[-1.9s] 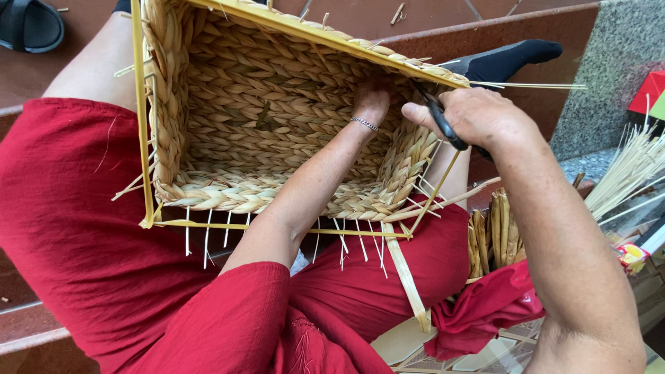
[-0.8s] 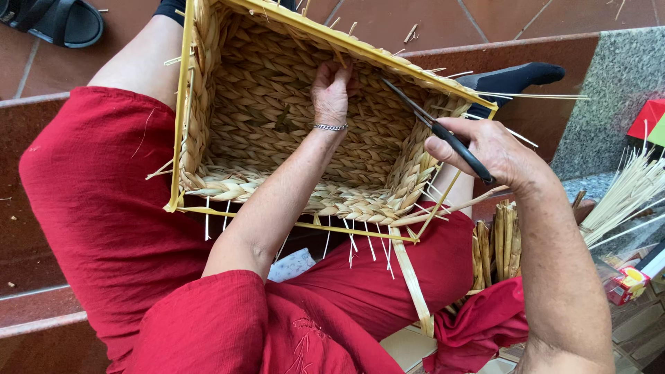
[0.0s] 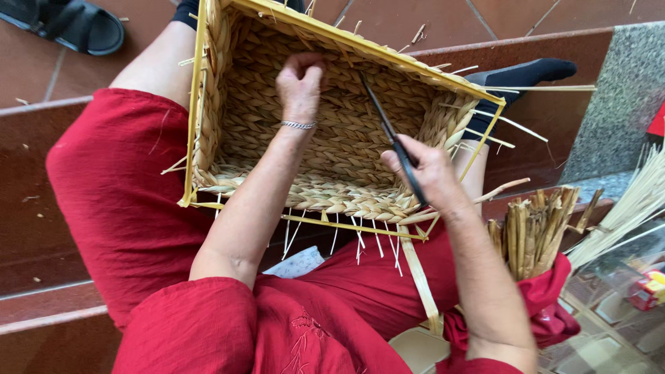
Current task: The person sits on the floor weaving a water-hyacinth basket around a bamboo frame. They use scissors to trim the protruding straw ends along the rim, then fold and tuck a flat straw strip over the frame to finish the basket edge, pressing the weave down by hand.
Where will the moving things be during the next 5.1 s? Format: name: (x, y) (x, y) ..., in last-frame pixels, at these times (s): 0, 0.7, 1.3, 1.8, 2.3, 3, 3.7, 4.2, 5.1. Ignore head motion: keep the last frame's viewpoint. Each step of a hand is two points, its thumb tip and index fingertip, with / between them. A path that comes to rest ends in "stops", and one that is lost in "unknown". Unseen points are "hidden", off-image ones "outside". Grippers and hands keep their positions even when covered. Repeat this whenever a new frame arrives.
black-handled scissors: (395, 141) (400, 116) (392, 112) (403, 115) (379, 95) (377, 103) (368, 99) (361, 102) (354, 98)
left hand: (323, 59)/(323, 50) (340, 51)/(340, 55) (337, 60)/(340, 62) (316, 44)/(315, 40) (309, 48)/(314, 45) (300, 49)/(294, 45) (279, 8)/(285, 18) (283, 22)/(291, 23) (286, 23)/(293, 25)
right hand: (383, 158)/(387, 142) (402, 131)/(398, 126) (386, 126)/(393, 135) (402, 141)/(403, 108) (377, 111)/(377, 105) (379, 126)/(378, 114) (382, 104)/(364, 117) (383, 99)/(349, 108) (360, 95)/(346, 114)

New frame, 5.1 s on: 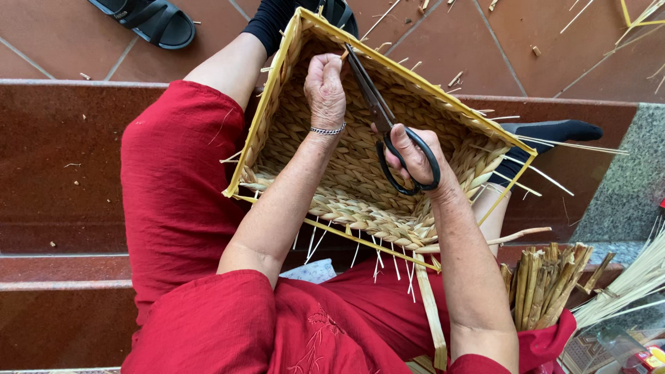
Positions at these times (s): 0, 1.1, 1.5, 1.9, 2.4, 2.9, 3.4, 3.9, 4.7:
woven water-hyacinth basket: (369, 141) (370, 138) (376, 140) (374, 139) (375, 136) (380, 137) (380, 140) (384, 139) (361, 141)
black-handled scissors: (388, 127) (332, 151) (325, 153) (321, 149) (351, 178) (360, 219) (339, 221) (320, 211) (391, 199)
left hand: (336, 49)/(342, 52) (230, 38)/(236, 30) (266, 56)/(280, 55) (270, 66)/(280, 51) (276, 66)/(276, 59) (285, 175)/(289, 173) (272, 163)/(276, 150) (274, 164)/(278, 157) (282, 149)/(285, 145)
right hand: (395, 125)/(376, 139) (318, 177)/(336, 136) (309, 163)/(324, 139) (309, 165)/(322, 137) (342, 195)/(349, 178) (357, 248)/(360, 211) (335, 247)/(337, 211) (313, 229)/(317, 205) (381, 210)/(380, 194)

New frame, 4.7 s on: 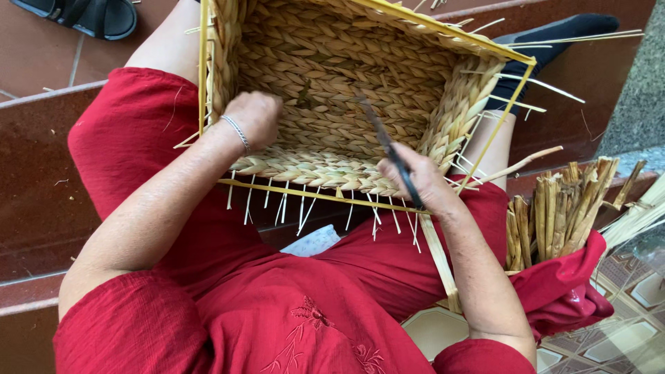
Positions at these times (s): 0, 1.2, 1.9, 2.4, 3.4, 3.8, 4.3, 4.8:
woven water-hyacinth basket: (348, 96) (344, 100) (370, 98) (360, 104) (349, 104) (352, 103) stops
black-handled scissors: (390, 151) (354, 107) (320, 118) (308, 127) (292, 121) (288, 118) (287, 114) (291, 117)
left hand: (270, 122)/(273, 118) outside (233, 86)/(215, 103) (228, 52)/(242, 33) (237, 53)/(244, 35) (243, 51)/(251, 38) (247, 50)/(256, 36) (256, 49)/(266, 34)
right hand: (380, 164)/(378, 148) (343, 120)/(360, 89) (311, 139)/(318, 98) (300, 144)/(306, 109) (281, 135)/(293, 101) (275, 125)/(290, 96) (277, 120)/(286, 94) (305, 99)/(289, 133)

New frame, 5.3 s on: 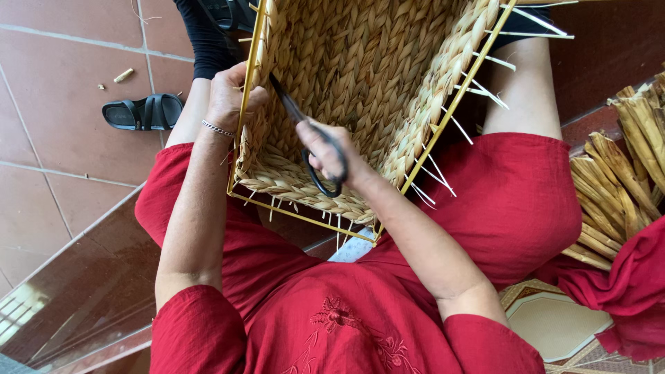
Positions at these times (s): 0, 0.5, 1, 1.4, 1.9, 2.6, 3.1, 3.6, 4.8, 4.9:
woven water-hyacinth basket: (359, 99) (360, 98) (363, 90) (363, 86) (368, 89) (368, 90) (365, 87) (363, 91) (359, 117) (359, 117)
black-handled scissors: (308, 131) (300, 127) (340, 128) (330, 94) (328, 98) (324, 93) (319, 94) (319, 93) (545, 142) (538, 147)
left hand: (269, 85)/(275, 66) (269, 85)/(275, 66) (267, 87)/(275, 47) (212, 38)/outside outside outside outside outside (218, 183)/(225, 179) (267, 216)/(276, 210)
right hand: (304, 129)/(299, 130) (291, 136)/(296, 114) (338, 118)/(325, 112) (321, 100)/(324, 78) (319, 111)/(327, 86) (312, 100)/(319, 76) (299, 97)/(303, 76) (304, 90)/(309, 67) (546, 177)/(529, 135) (536, 177)/(521, 143)

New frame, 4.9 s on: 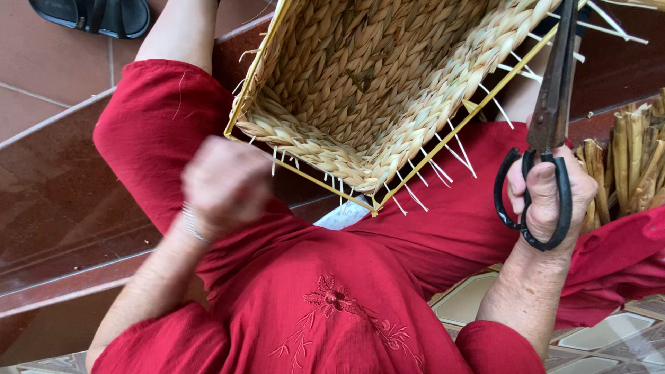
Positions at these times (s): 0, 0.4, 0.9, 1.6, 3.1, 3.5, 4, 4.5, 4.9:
woven water-hyacinth basket: (379, 78) (369, 83) (364, 88) (373, 57) (332, 84) (347, 79) (369, 88) (374, 93) (374, 92)
black-handled scissors: (544, 143) (530, 160) (529, 162) (525, 175) (493, 153) (505, 146) (477, 191) (454, 183) (442, 184)
left hand: (251, 169)/(267, 163) (310, 189)/(312, 169) (303, 185)/(313, 171) (309, 166)/(306, 163) (361, 20)/outside (307, 101)/(314, 73) (332, 60)/(321, 53) (346, 68)/(348, 66) (347, 66)/(344, 73)
right hand: (544, 169)/(521, 139) (522, 186)/(521, 143) (518, 187)/(513, 151) (511, 195)/(519, 157) (439, 174)/(498, 139) (445, 160)/(513, 122) (440, 230)/(506, 175) (432, 222)/(474, 160) (418, 223)/(462, 161)

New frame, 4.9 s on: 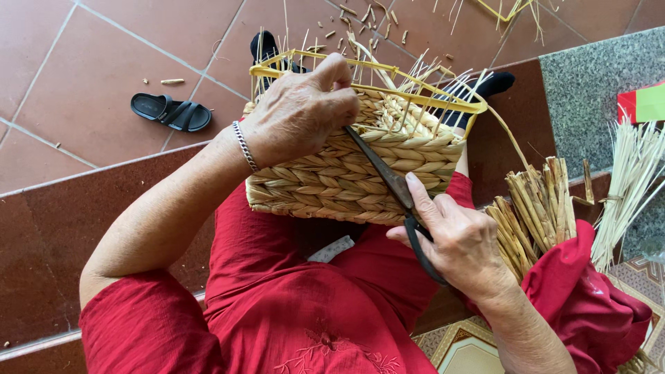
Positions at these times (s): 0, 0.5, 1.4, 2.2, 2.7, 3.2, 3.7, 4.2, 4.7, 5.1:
woven water-hyacinth basket: (355, 154) (353, 152) (334, 154) (371, 191) (374, 199) (378, 200) (368, 201) (368, 198) (340, 192) (311, 178)
black-handled scissors: (403, 195) (398, 195) (445, 203) (505, 222) (490, 241) (481, 249) (470, 281) (452, 275) (406, 322) (381, 325)
left hand: (343, 116)/(341, 117) (332, 119)/(335, 115) (196, 82)/(181, 58) (285, 219)/(275, 173) (288, 224)/(283, 179) (325, 214)/(341, 197) (311, 203)/(327, 189) (333, 202)/(355, 190) (378, 147)/(373, 123) (337, 108)/(326, 112)
right hand: (390, 233)/(413, 175) (388, 228)/(411, 173) (408, 215)/(451, 196) (465, 227)/(513, 212) (452, 248)/(496, 238) (456, 257)/(497, 243) (447, 286)/(480, 277) (430, 288)/(462, 278) (400, 336)/(420, 323) (369, 339)/(395, 326)

